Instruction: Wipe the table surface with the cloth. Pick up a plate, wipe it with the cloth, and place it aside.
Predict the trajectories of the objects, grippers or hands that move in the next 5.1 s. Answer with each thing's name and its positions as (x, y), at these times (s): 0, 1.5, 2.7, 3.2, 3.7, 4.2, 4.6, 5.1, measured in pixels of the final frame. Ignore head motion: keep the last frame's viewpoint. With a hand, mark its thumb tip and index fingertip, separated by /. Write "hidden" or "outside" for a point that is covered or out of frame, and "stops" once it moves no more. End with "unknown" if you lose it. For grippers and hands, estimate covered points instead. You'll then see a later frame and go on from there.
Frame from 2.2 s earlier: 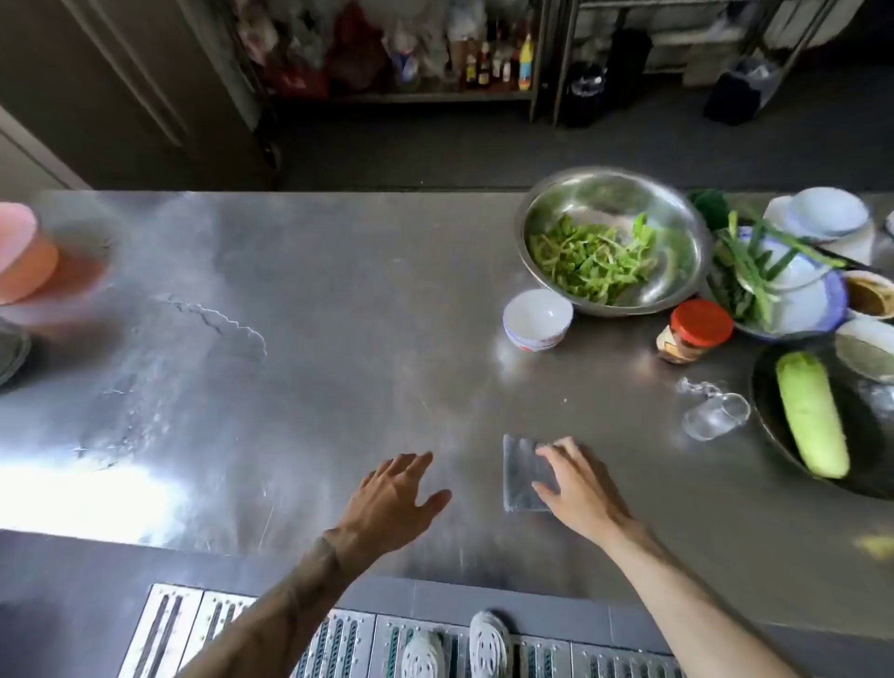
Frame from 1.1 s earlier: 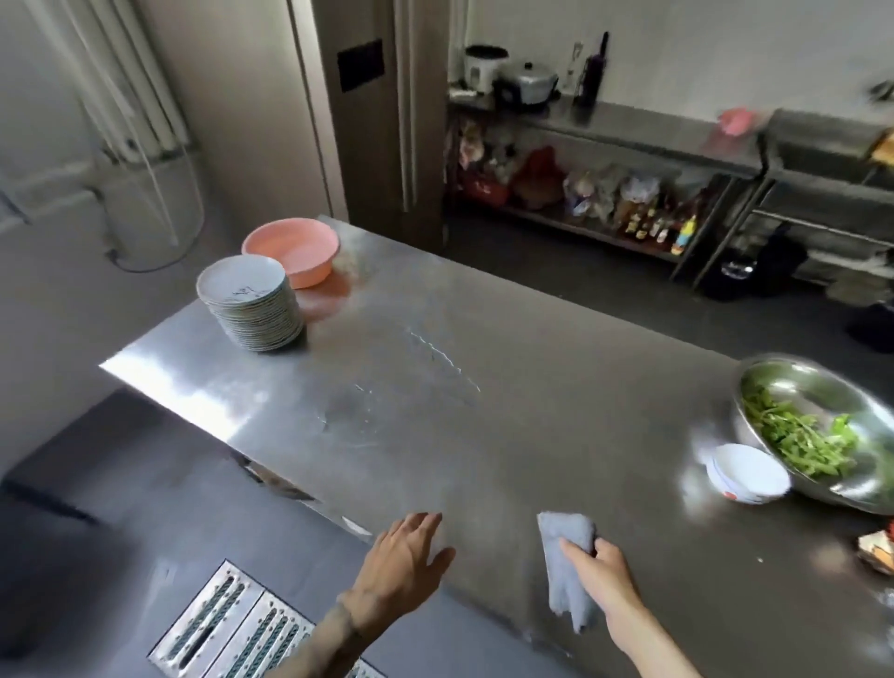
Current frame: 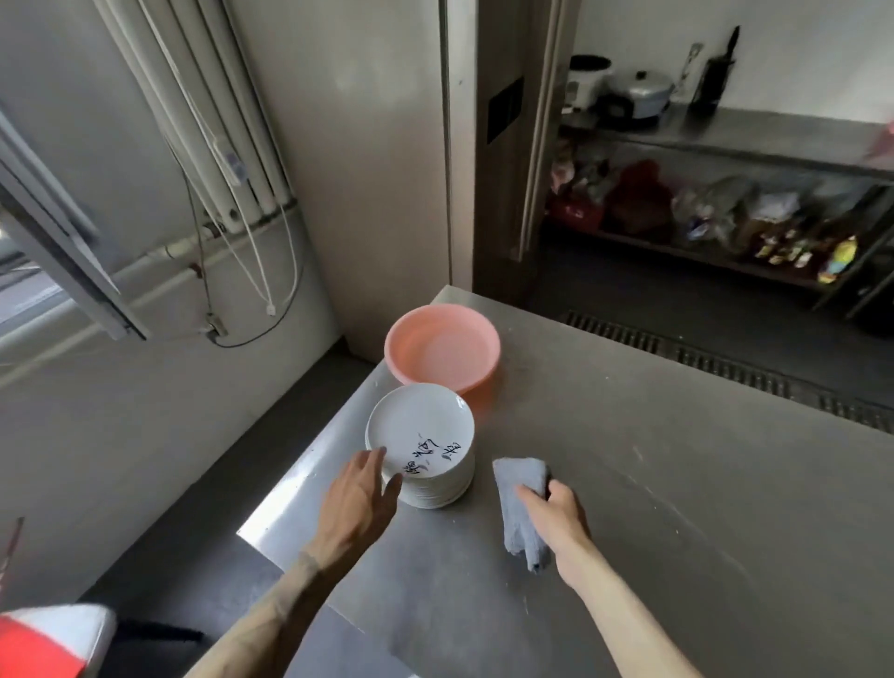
grey cloth: (520, 506) (643, 591) (569, 557) (544, 551) (566, 542) (547, 552) (556, 577) (570, 585)
white plate with calligraphy: (420, 431) (572, 560) (570, 573) (571, 574) (562, 577) stops
left hand: (398, 476)/(383, 449) (524, 558)/(523, 535) (538, 586)/(528, 523) (544, 602)/(528, 526) (547, 610)/(522, 526) (545, 611)/(523, 528) (544, 620)/(519, 527) (543, 621)/(522, 527)
right hand: (522, 489)/(526, 489) (636, 580)/(636, 586) (567, 572)/(571, 542) (532, 577)/(532, 547) (558, 561)/(565, 537) (529, 576)/(524, 551) (543, 611)/(542, 578) (551, 613)/(553, 581)

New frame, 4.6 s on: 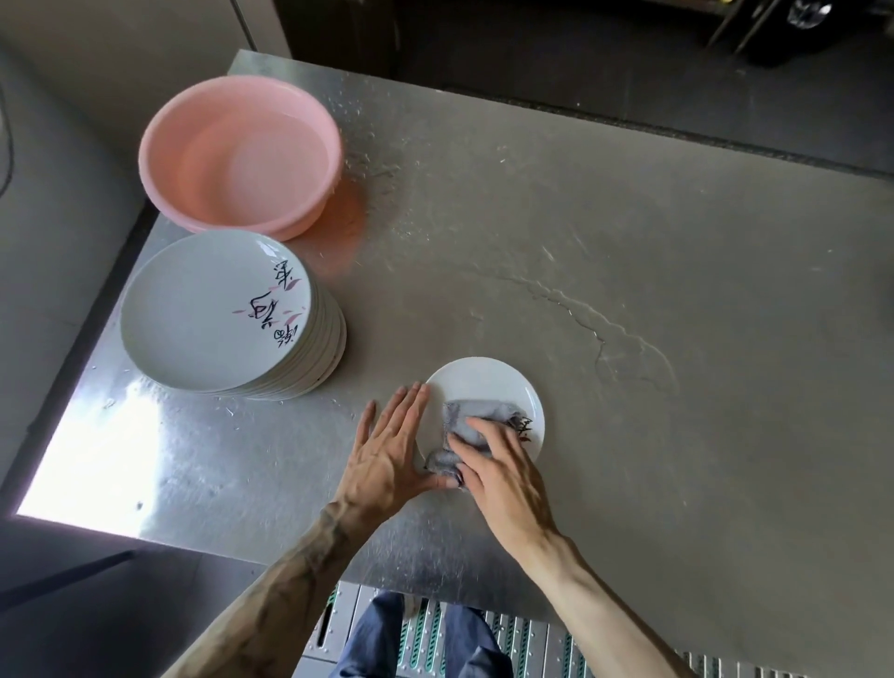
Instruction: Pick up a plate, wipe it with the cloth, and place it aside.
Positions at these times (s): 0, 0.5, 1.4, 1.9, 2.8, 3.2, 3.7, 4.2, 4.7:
grey cloth: (472, 428) (490, 431) (467, 420) (511, 400) (481, 446) (522, 396) (515, 470) (558, 454) (502, 394)
white plate with calligraphy: (479, 419) (481, 424) (482, 421) (482, 422) (485, 421) (483, 425) (486, 423) (490, 414) (479, 465)
left hand: (465, 483)/(420, 386) (464, 483)/(423, 386) (464, 478)/(424, 384) (464, 479)/(424, 385) (456, 478)/(424, 383) (461, 479)/(425, 383) (463, 483)/(437, 400) (461, 463)/(461, 424) (451, 455)/(456, 449)
right hand: (464, 467)/(457, 434) (472, 467)/(470, 433) (461, 460)/(451, 427) (504, 439)/(501, 403) (469, 490)/(458, 452) (532, 438)/(524, 402) (519, 482)/(514, 465) (576, 464)/(576, 445) (522, 397)/(516, 381)

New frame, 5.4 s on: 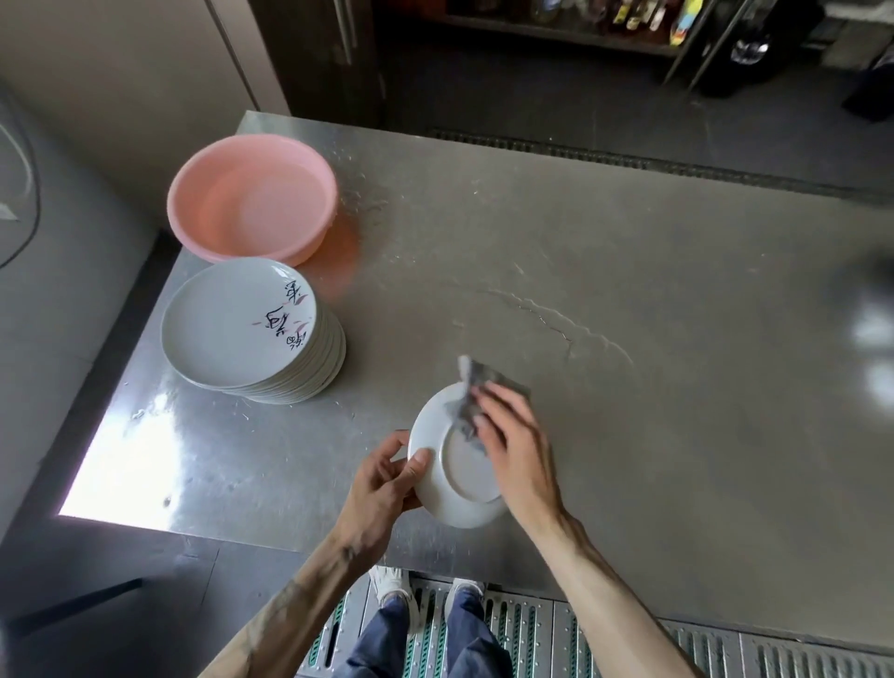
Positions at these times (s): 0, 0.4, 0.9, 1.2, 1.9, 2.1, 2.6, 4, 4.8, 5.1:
grey cloth: (481, 393) (493, 378) (467, 350) (496, 368) (495, 399) (455, 435) (493, 387) (478, 411) (529, 386) (485, 355)
white plate with calligraphy: (462, 456) (465, 429) (458, 412) (456, 406) (474, 438) (478, 433) (467, 428) (456, 387) (460, 414) (481, 443)
left hand: (427, 447)/(435, 441) (421, 435)/(429, 426) (412, 418)/(421, 404) (407, 421)/(418, 407) (428, 448)/(434, 437) (427, 448)/(435, 435) (417, 439)/(427, 428) (398, 414)/(410, 413) (410, 439)/(420, 426) (426, 452)/(441, 436)
right hand: (481, 419)/(477, 390) (509, 395)/(505, 368) (489, 373)/(482, 337) (508, 391)/(509, 355) (496, 404)/(500, 383) (460, 431)/(460, 411) (502, 367)/(503, 352) (440, 469)/(440, 426) (542, 404)/(539, 387) (509, 355)/(494, 355)

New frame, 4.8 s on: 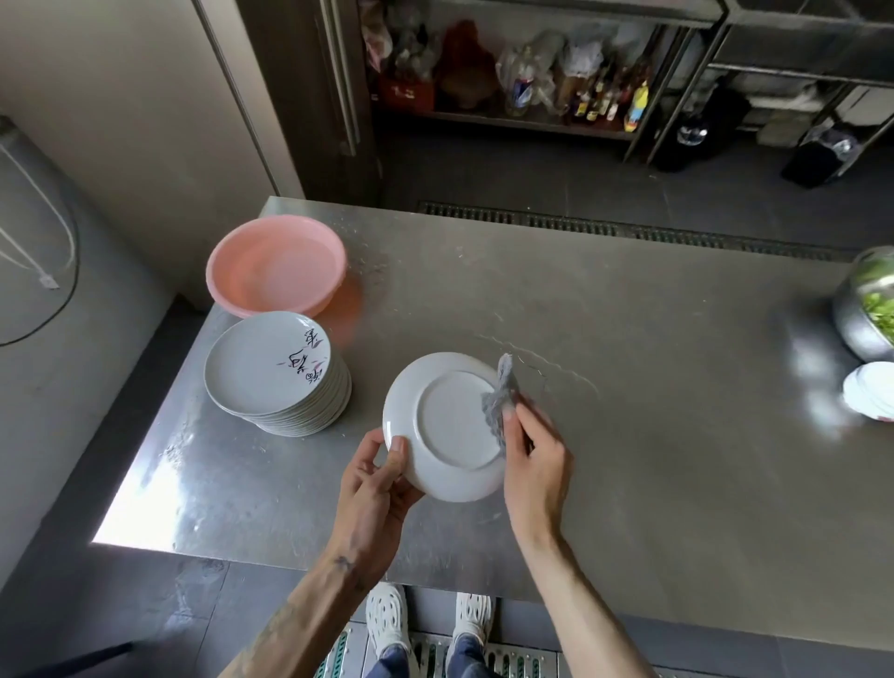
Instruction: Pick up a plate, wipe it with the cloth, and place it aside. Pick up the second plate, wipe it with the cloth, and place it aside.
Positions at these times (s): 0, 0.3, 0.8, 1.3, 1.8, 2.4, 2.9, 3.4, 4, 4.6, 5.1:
grey cloth: (500, 400) (465, 377) (510, 410) (547, 442) (581, 435) (585, 431) (569, 429) (488, 411) (380, 396) (381, 362) (439, 457)
white plate with calligraphy: (448, 426) (465, 449) (461, 433) (508, 437) (529, 420) (539, 411) (521, 407) stops
white plate with calligraphy: (267, 363) (267, 363) (267, 363) (267, 363) (267, 363) (267, 363) (267, 363) (267, 363) (274, 364) (318, 378) (422, 469)
left hand: (409, 440)/(417, 431) (421, 449)/(433, 440) (420, 439)/(429, 428) (484, 453)/(492, 444) (507, 443)/(505, 396) (529, 436)/(495, 379) (501, 438)/(473, 379) (406, 390)/(400, 368) (235, 372)/(211, 354) (257, 368)/(251, 357) (377, 454)/(376, 443)
right hand: (510, 413)/(508, 401) (483, 376)/(472, 377) (519, 382)/(538, 415) (563, 416)/(555, 414) (585, 431)/(589, 433) (594, 427)/(594, 429) (583, 426)/(583, 424) (501, 394)/(498, 387) (389, 380)/(386, 381) (387, 355)/(380, 352) (458, 453)/(454, 454)

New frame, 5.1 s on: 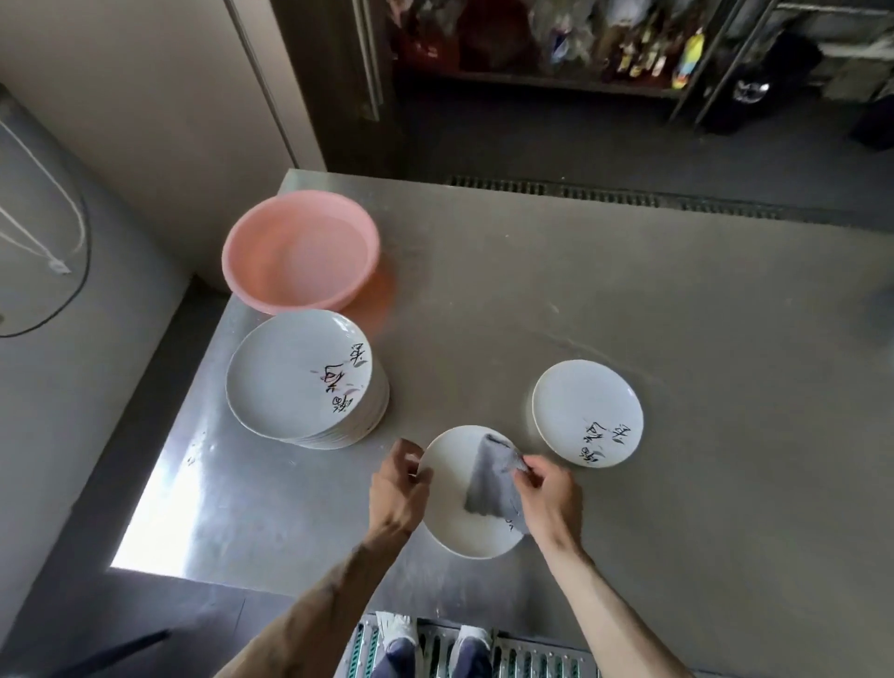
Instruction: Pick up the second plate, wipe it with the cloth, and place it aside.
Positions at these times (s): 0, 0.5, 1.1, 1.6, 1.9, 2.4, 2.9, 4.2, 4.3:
grey cloth: (496, 479) (482, 462) (453, 464) (466, 443) (473, 446) (437, 487) (447, 488) (453, 509) (466, 493)
left hand: (424, 475)/(423, 463) (469, 529)/(422, 445) (466, 531)/(423, 443) (462, 533)/(421, 442) stops
right hand: (518, 476)/(514, 476) (478, 482)/(482, 458) (453, 482)/(453, 454) (467, 465)/(469, 441) (474, 465)/(473, 442) (436, 506)/(431, 483) (442, 504)/(438, 479) (465, 532)/(449, 511) (474, 514)/(462, 495)

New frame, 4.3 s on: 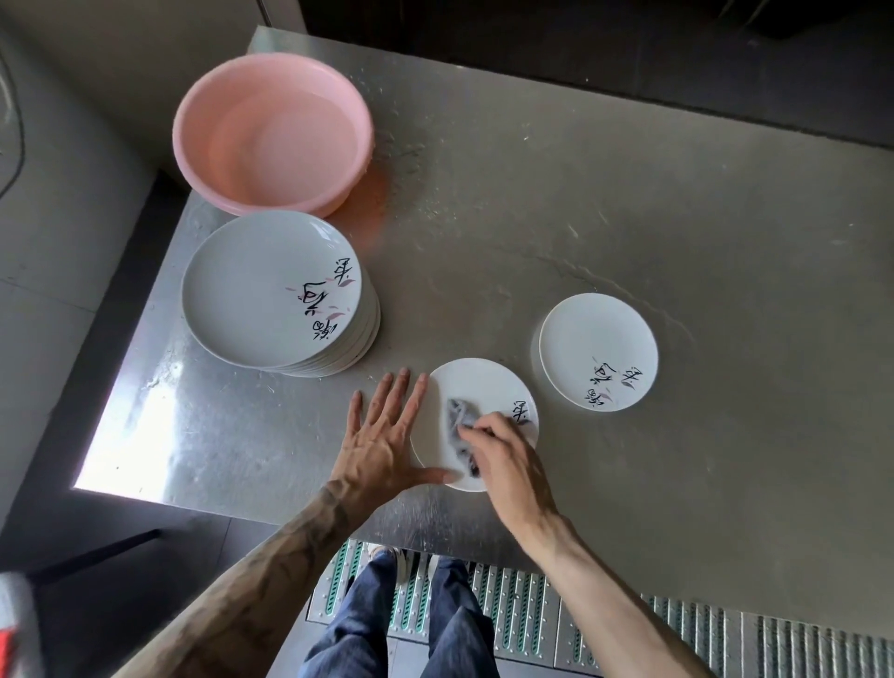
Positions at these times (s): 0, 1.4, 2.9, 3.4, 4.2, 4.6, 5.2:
grey cloth: (462, 432) (461, 451) (518, 411) (519, 476) (528, 363) (540, 343) (485, 360)
white plate with calligraphy: (474, 424) (478, 419) (479, 422) (477, 424) (499, 447) (507, 436) (514, 448)
left hand: (459, 479)/(416, 374) (465, 478)/(417, 372) (469, 479)/(434, 397) (449, 474)/(453, 418) (469, 442)/(474, 426) (465, 434)/(478, 415) (469, 437)/(487, 418)
right hand: (469, 453)/(457, 433) (471, 471)/(462, 445) (522, 446)/(519, 425) (520, 484)/(526, 466) (541, 389)/(539, 358) (563, 374)/(561, 345) (530, 409)/(520, 365)

